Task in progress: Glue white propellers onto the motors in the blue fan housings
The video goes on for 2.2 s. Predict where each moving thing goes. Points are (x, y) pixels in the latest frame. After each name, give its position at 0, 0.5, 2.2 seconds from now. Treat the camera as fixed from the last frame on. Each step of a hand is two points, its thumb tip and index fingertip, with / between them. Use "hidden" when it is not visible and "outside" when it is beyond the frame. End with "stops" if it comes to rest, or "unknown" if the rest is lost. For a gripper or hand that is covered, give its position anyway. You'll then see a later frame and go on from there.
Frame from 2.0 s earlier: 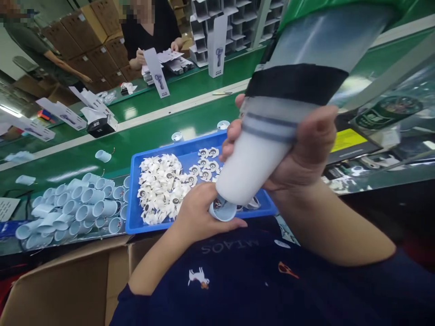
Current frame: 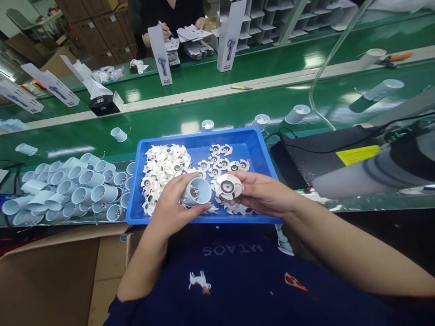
glue dispenser with green cap and black tape: (394, 166) (394, 166) (404, 154)
light blue fan housing: (197, 192) (212, 195) (192, 118)
white propeller: (227, 187) hidden (192, 111)
left hand: (208, 204)/(200, 176) (225, 201)/(220, 179) unknown
right hand: (231, 186)/(220, 184) (212, 195)/(210, 192) (329, 164)/(347, 150)

